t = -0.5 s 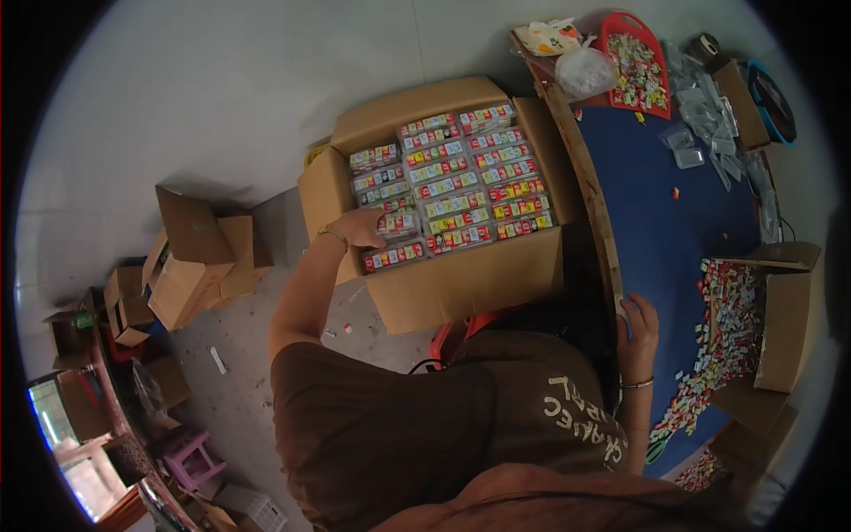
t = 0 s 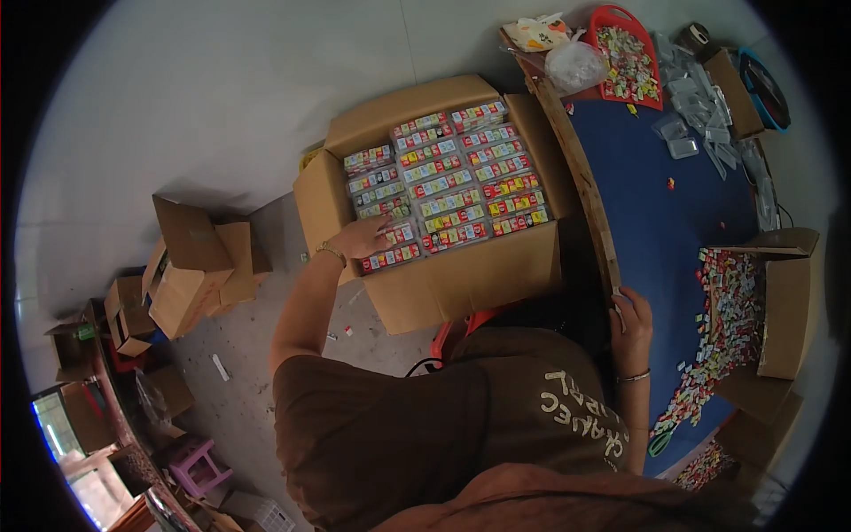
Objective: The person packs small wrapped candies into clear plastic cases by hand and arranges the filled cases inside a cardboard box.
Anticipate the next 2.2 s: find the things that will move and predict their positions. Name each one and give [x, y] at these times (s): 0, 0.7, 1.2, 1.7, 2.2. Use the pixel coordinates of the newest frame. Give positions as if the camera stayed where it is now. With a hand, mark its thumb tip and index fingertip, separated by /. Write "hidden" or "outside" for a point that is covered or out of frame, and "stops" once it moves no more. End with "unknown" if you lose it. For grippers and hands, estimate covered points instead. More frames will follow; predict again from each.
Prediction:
bunch of empty clear plastic cases: [675, 137] [675, 137] [675, 137] [684, 141] [680, 231]
left hand: [390, 245]/[389, 216] [396, 229]/[394, 216] [455, 144]/[451, 149] [678, 158]/[684, 138] [661, 247]/[681, 237]
right hand: [616, 311]/[617, 298] [611, 319]/[614, 308] [630, 332]/[635, 323] [633, 331]/[638, 329] [631, 331]/[634, 330]

